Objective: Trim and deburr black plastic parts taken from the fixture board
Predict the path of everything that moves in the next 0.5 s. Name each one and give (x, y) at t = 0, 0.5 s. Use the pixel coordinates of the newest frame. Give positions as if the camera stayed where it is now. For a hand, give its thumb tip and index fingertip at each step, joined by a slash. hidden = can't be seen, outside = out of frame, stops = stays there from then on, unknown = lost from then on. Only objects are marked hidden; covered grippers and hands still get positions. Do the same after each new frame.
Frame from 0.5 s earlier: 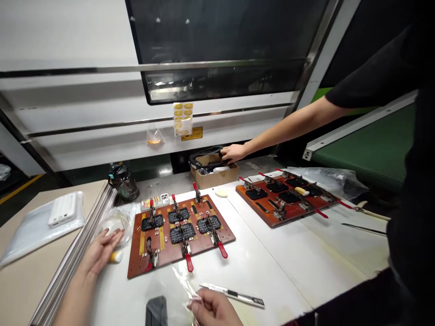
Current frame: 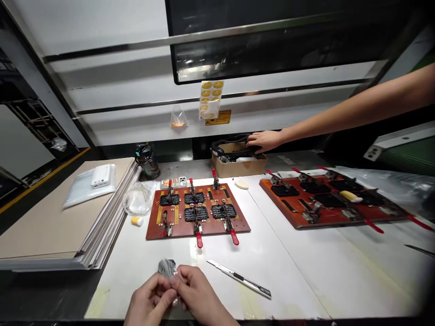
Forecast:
small clear plastic bag: (169, 275) (131, 298)
left hand: (176, 287)/(174, 294) (120, 300)/(117, 303)
right hand: (170, 275)/(176, 289) (152, 302)/(156, 290)

